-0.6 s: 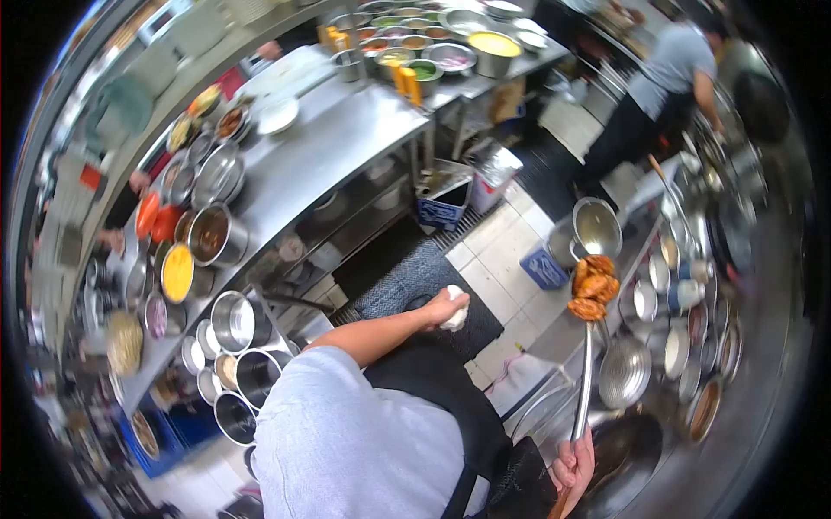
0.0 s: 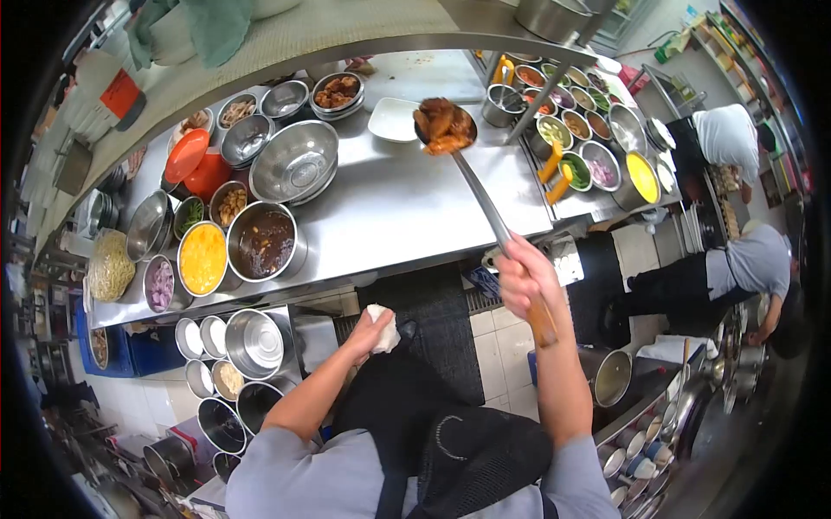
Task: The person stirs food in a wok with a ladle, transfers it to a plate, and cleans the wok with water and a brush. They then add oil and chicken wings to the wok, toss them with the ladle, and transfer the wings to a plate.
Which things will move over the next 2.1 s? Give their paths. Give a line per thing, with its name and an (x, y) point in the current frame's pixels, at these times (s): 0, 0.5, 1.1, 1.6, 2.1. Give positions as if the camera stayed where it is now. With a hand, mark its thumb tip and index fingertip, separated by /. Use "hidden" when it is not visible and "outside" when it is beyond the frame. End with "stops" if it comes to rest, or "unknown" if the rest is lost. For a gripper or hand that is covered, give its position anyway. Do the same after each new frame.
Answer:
long metal ladle with wooden handle: (491, 214) (432, 169) (440, 173) stops
white cloth: (383, 330) (365, 312) (367, 295) (382, 288) (400, 270)
portion of glazed chicken wings: (444, 126) (400, 103) (401, 112) stops
left hand: (391, 308)/(388, 309) (367, 289)/(367, 291) (369, 273)/(365, 268) (384, 268)/(378, 262) (403, 246)/(402, 244)
right hand: (513, 246)/(497, 228) (431, 200)/(441, 184) (450, 220)/(456, 187) (465, 223)/(466, 189) (462, 220)/(466, 186)

